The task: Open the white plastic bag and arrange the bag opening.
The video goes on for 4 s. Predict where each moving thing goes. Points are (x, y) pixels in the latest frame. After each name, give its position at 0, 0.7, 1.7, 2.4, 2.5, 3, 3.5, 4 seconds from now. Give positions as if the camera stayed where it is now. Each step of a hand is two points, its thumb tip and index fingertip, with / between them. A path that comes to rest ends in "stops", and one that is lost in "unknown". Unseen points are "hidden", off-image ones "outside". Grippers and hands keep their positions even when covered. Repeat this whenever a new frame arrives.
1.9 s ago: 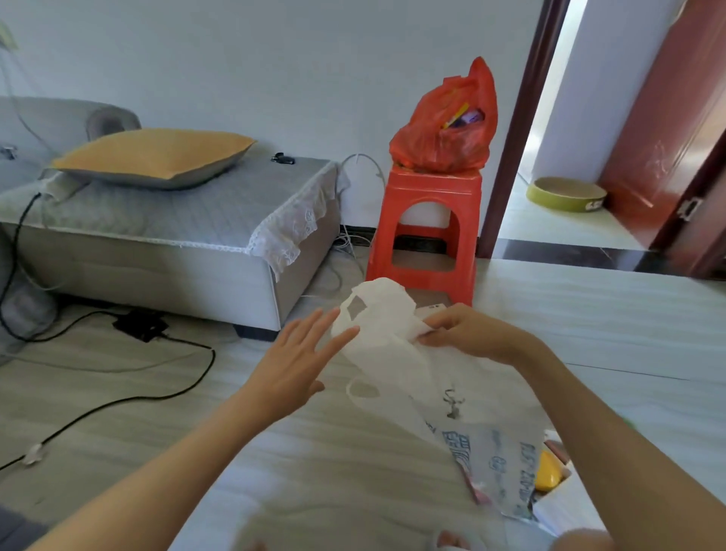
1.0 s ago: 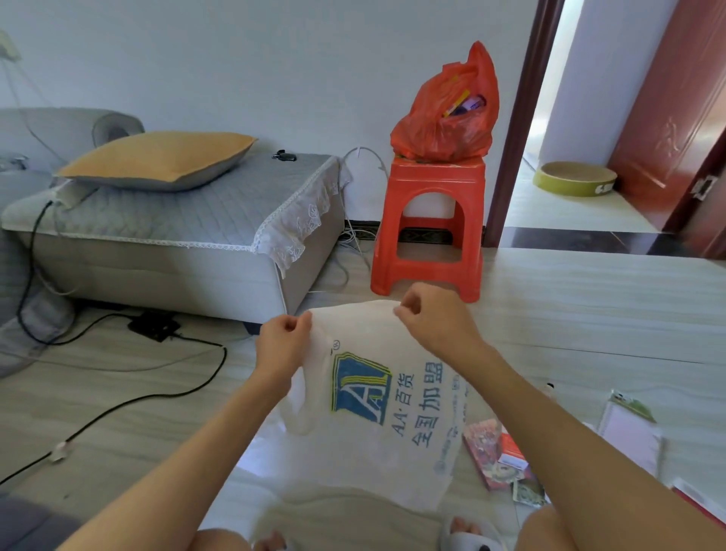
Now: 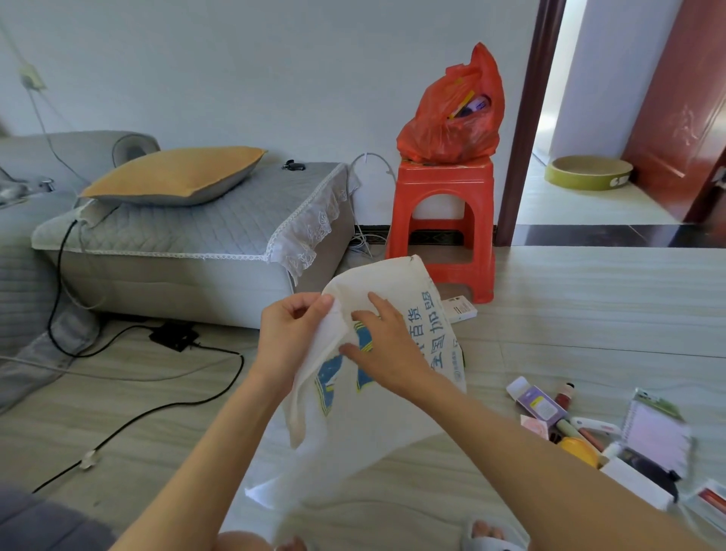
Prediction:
white plastic bag with blue print: (365, 375) (387, 426) (386, 425) (405, 416) (405, 417) (375, 434) (393, 421) (376, 411)
left hand: (329, 296)/(336, 303) (370, 334)/(359, 303) (318, 320)/(336, 316) (366, 361)/(354, 332) (350, 333)/(347, 330) (339, 314)/(354, 316) (338, 325)/(353, 316) (338, 305)/(348, 332)
right hand: (339, 342)/(350, 310) (384, 308)/(375, 308) (372, 323)/(371, 332) (418, 312)/(405, 302) (426, 309)/(413, 302) (354, 346)/(345, 312) (394, 296)/(387, 302) (409, 287)/(409, 282)

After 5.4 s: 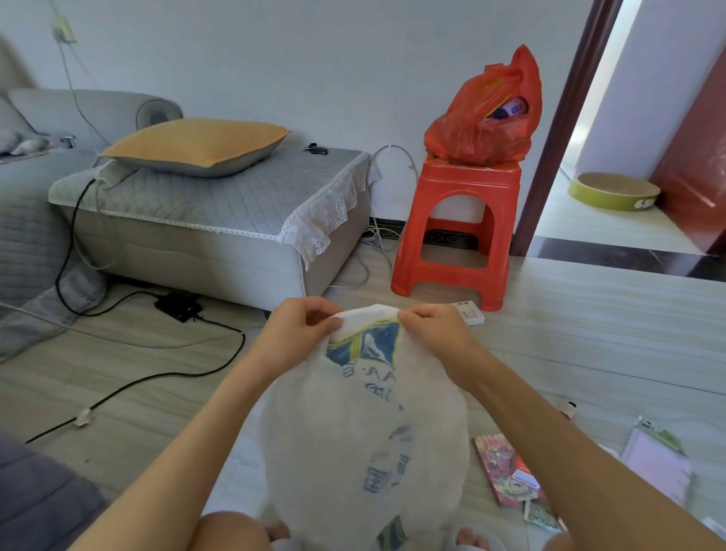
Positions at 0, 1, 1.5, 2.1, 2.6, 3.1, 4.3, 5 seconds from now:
white plastic bag with blue print: (363, 426) (394, 384) (388, 406) (403, 405) (407, 368) (433, 399) (393, 450) (398, 426)
left hand: (340, 319)/(345, 322) (343, 295)/(348, 295) (337, 305)/(347, 318) (340, 311)/(352, 302) (386, 305)/(351, 282) (360, 310)/(372, 322) (344, 331)/(360, 319) (345, 321)/(349, 316)
right hand: (397, 312)/(392, 328) (426, 283)/(417, 299) (370, 329)/(370, 293) (404, 297)/(399, 300) (418, 285)/(417, 290) (472, 322)/(466, 320) (369, 353)/(372, 327) (401, 294)/(403, 308)

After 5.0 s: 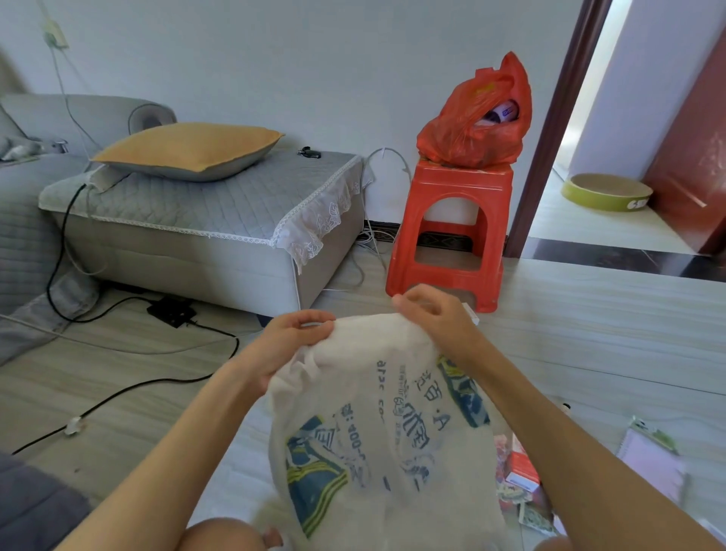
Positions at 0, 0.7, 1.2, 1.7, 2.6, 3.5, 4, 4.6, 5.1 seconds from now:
white plastic bag with blue print: (386, 432) (374, 422) (399, 404) (417, 431) (468, 391) (409, 411) (402, 394) (412, 381) (408, 379)
left hand: (333, 326)/(337, 320) (336, 312)/(346, 299) (381, 351)/(345, 290) (357, 336)/(389, 308) (399, 359)/(396, 353) (388, 436)/(404, 408) (380, 413)/(402, 390) (370, 410)/(374, 383) (378, 450)/(398, 418)
right hand: (388, 298)/(391, 312) (415, 291)/(433, 325) (414, 322)/(412, 330) (455, 320)/(459, 322) (504, 362)/(537, 328) (456, 377)/(454, 377) (419, 375)/(418, 373) (444, 434)/(449, 423) (439, 411)/(423, 397)

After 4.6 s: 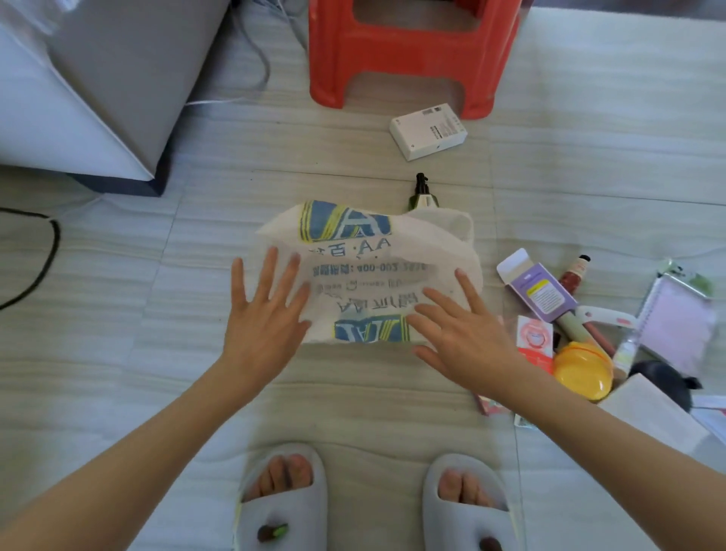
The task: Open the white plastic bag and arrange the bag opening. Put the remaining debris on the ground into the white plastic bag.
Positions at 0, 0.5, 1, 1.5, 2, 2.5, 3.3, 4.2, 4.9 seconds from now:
white plastic bag with blue print: (365, 275) (359, 270) stops
pink cartoon-printed box: (492, 402) (492, 402) (492, 402) (492, 402) (492, 402) (491, 402) (345, 292) stops
small red and white carton: (534, 343) (534, 343) (534, 343) (534, 343) (534, 343) (537, 363) (413, 291) (403, 280) (403, 280)
flat white box with fine print: (652, 418) (652, 418) (652, 418) (652, 418) (652, 418) (652, 418) (652, 418) (652, 418) (622, 432)
left hand: (300, 328)/(300, 284) (322, 374)/(348, 322) (342, 365)/(348, 329) (438, 450)/(467, 407) (418, 406)/(459, 365) (441, 447)/(476, 363) (373, 328)/(314, 278) (455, 399)/(457, 371) (520, 435)/(522, 409)
right hand: (423, 353)/(429, 330) (413, 320)/(386, 299) (373, 253)/(358, 218) (580, 387)/(581, 372) (508, 365)/(549, 344) (539, 384)/(561, 355) (424, 295)/(432, 297) (572, 418)/(574, 394) (646, 419)/(662, 415)

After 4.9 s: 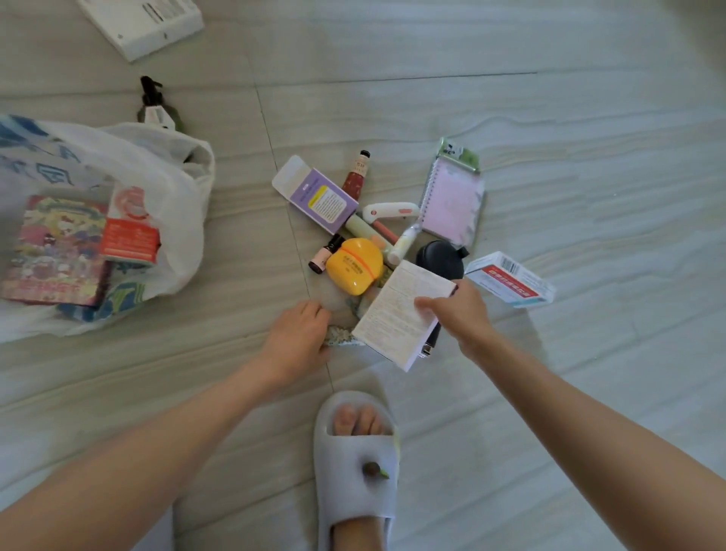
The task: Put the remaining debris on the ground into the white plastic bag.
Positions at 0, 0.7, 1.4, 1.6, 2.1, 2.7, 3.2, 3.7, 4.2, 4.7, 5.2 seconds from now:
white plastic bag with blue print: (96, 225) (96, 225) (96, 225) (96, 225) (96, 225) (96, 225) (96, 225) (96, 225) (38, 223) outside (46, 202)
gray-green patterned tube: (338, 336) (13, 280) outside stops
flat white box with fine print: (403, 315) (100, 274) (48, 211) stops
round yellow case: (355, 265) (355, 265) (355, 265) (355, 265) (358, 266) (85, 289) outside (11, 205) stops
black and silver mini fan: (430, 341) (430, 341) (430, 341) (430, 341) (417, 321) (112, 274) outside outside stops
left hand: (323, 349)/(324, 324) outside (187, 349)/(190, 320) (282, 328)/(280, 282) (372, 285)/(351, 237) (109, 293)/(8, 253) (4, 224)/outside outside outside outside outside
right hand: (418, 297)/(434, 287) (151, 285)/(157, 284) (308, 275)/(314, 263) (394, 307)/(418, 293) (398, 320)/(419, 320) (160, 249)/(191, 268) outside/(34, 168) (40, 184)/(45, 149) (81, 167)/(106, 156) (156, 130)/(161, 140) (184, 152)/(191, 157)

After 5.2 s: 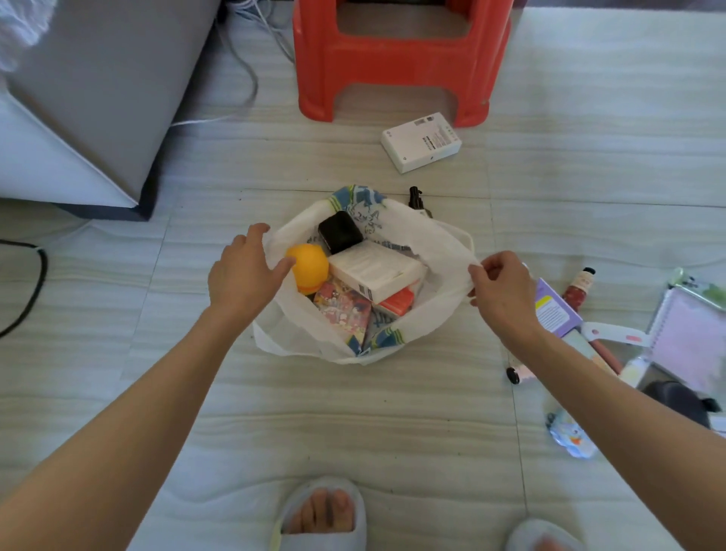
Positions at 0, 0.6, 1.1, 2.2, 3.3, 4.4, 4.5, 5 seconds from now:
white plastic bag with blue print: (361, 278) (373, 291) (369, 296) stops
small pink bottle with black cap: (520, 374) (520, 374) (520, 374) (534, 367) hidden (340, 332) stops
small light-blue cartoon case: (572, 435) (572, 435) (572, 435) (557, 423) (347, 286) stops
purple carton with open flap: (552, 309) (552, 309) (552, 309) (552, 309) (552, 309) (536, 316) (533, 319) (549, 338)
bunch of slim pale-green and white items: (609, 352) (609, 352) (609, 352) (609, 352) (609, 352) (607, 348) (606, 349) (634, 338)
left hand: (289, 254)/(264, 229) (312, 325)/(312, 298) (348, 391)/(341, 396) (527, 387)/(538, 372) (353, 319)/(348, 293) (493, 335)/(522, 310) (512, 324)/(543, 301) (546, 366)/(564, 317)
right hand: (472, 262)/(477, 267) (471, 301)/(486, 306) (442, 358)/(442, 361) (567, 434)/(576, 406) (400, 321)/(400, 286) (589, 364)/(601, 348) (590, 368)/(601, 352) (625, 355)/(641, 357)

